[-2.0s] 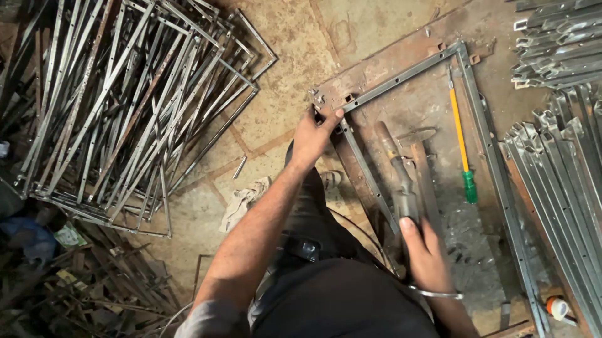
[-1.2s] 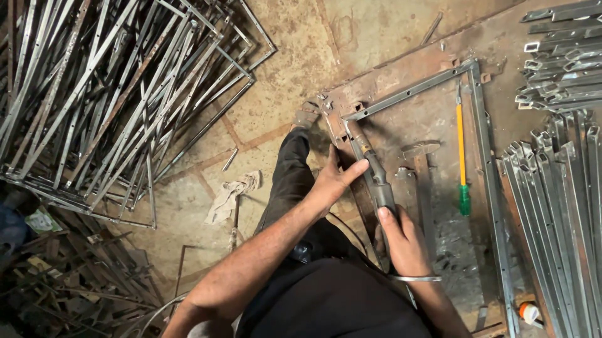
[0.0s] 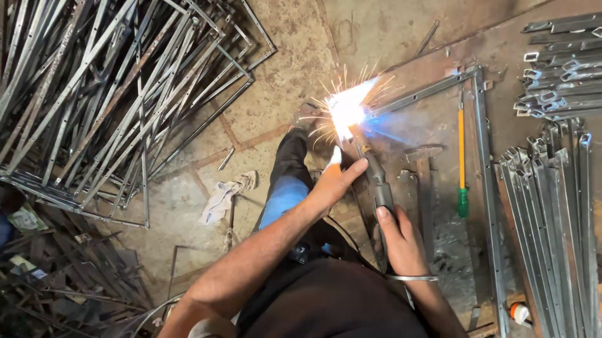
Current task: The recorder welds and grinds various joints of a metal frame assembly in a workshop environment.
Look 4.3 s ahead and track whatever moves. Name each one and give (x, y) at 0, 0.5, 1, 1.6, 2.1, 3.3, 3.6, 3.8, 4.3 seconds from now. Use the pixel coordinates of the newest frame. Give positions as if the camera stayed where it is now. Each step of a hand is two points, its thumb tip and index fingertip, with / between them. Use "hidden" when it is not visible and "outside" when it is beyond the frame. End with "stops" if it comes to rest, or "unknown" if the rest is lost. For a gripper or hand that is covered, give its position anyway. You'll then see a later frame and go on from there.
welding torch with black handle: (381, 186) (379, 184) (452, 211) outside outside outside outside outside outside
rectangular metal tube frame: (438, 221) (438, 221) (438, 221) (438, 221) (438, 221) (438, 254) (439, 253) (441, 258) (453, 258)
left hand: (365, 162)/(352, 144) (364, 162)/(360, 154) (367, 171)/(355, 153) (410, 252)/(397, 226) (430, 240)/(423, 223) (410, 324)/(399, 297) (412, 323)/(400, 296) (417, 329)/(407, 301) (440, 333)/(430, 306)
right hand: (382, 209)/(380, 213) (381, 208)/(378, 220) (449, 244)/(428, 250) outside outside outside outside outside outside

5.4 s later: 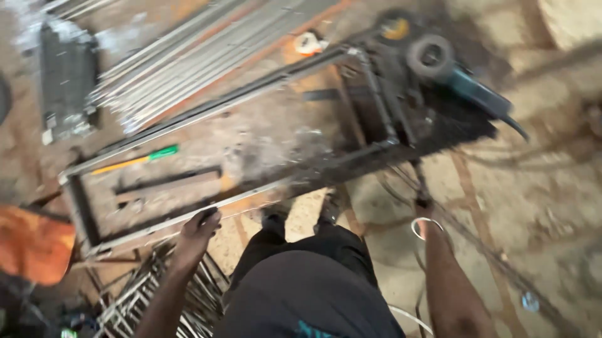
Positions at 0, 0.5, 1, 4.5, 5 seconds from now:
welding torch with black handle: (421, 188) hidden hidden (427, 200) (429, 204)
rectangular metal tube frame: (235, 150) (256, 149) (238, 158) hidden hidden
left hand: (217, 216)/(215, 211) (90, 238)/(93, 240) (87, 215)/(89, 220) unknown
right hand: (414, 196)/(424, 191) (373, 179)/(383, 171) (244, 211)/(242, 198) (422, 123)/(430, 110) (412, 122)/(427, 114)

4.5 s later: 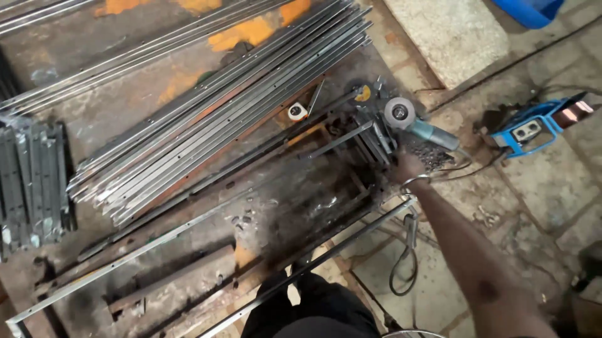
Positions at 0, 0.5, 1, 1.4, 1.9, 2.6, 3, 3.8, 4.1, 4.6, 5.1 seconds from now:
welding torch with black handle: (410, 227) (407, 229) (405, 231) (412, 240) (468, 244) (425, 245) (422, 240) (421, 235) (424, 239) (423, 241) (427, 238)
right hand: (389, 166)/(392, 155) (383, 168)/(392, 159) (403, 246)/(414, 233) (409, 261)/(410, 260) (474, 262)/(466, 262) (434, 254)/(426, 264) (431, 248)/(424, 258) (428, 242)/(419, 246) (430, 246)/(422, 252) (431, 249)/(423, 257) (433, 245)/(423, 244)

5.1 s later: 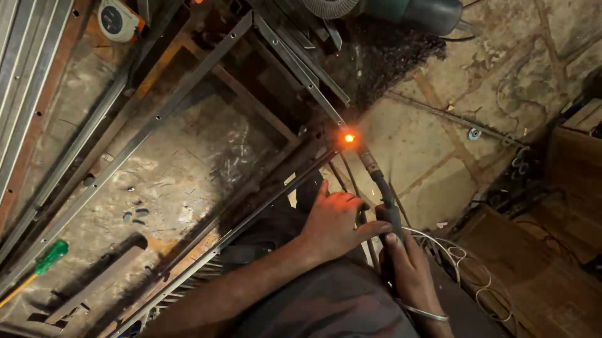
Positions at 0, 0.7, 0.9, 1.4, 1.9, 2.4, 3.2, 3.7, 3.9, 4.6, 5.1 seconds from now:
welding torch with black handle: (388, 207) (388, 206) (390, 207) (389, 206) (390, 207) (409, 194) (313, 104) (307, 94) stops
left hand: (388, 232)/(363, 212) (388, 230)/(366, 209) (388, 233)/(365, 208) (387, 231)/(364, 212) (388, 232)/(366, 210) (367, 196)/(348, 168) (298, 110)/(288, 93) (290, 101)/(283, 101) (277, 93)/(288, 101) (288, 99)/(287, 105) (285, 94)/(294, 105)
right hand: (391, 235)/(381, 220) (391, 237)/(382, 234) (392, 236)/(383, 226) (392, 235)/(380, 231) (393, 234)/(381, 228) (411, 228)/(396, 237) (319, 139)/(317, 152) (312, 129)/(312, 146) (311, 130)/(306, 138) (310, 127)/(309, 141) (306, 126)/(304, 137)

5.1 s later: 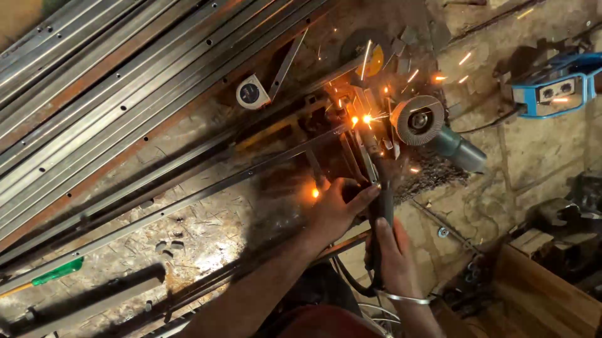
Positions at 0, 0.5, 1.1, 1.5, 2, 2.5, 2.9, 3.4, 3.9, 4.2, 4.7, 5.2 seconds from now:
left hand: (376, 191)/(362, 193) (375, 192)/(358, 190) (376, 196)/(355, 192) (374, 201)/(349, 189) (372, 200)/(354, 193) (372, 199)/(355, 192) (373, 203)/(353, 194) (373, 200)/(354, 192) (372, 202)/(353, 191) (371, 203)/(352, 192) (372, 202)/(355, 196) (372, 202)/(349, 187)
right hand: (382, 219)/(369, 223) (383, 219)/(370, 226) (384, 221)/(372, 226) (384, 224)/(372, 231) (379, 227)/(368, 232) (381, 227)/(371, 235) (381, 226)/(369, 229) (382, 228)/(370, 239) (381, 227)/(370, 232) stops

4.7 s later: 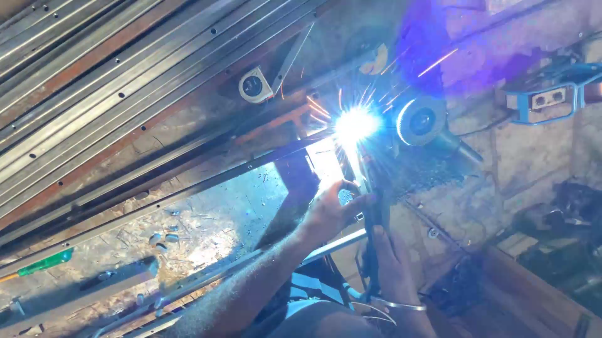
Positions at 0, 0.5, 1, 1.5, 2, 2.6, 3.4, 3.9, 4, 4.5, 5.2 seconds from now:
left hand: (373, 202)/(354, 195) (373, 201)/(349, 186) (373, 201)/(351, 191) (374, 198)/(354, 195) (375, 201)/(349, 192) (376, 200)/(348, 191) (373, 202)/(342, 188) (370, 201)/(343, 191) (372, 202)/(341, 186) (373, 198)/(354, 196) (374, 198)/(354, 193)

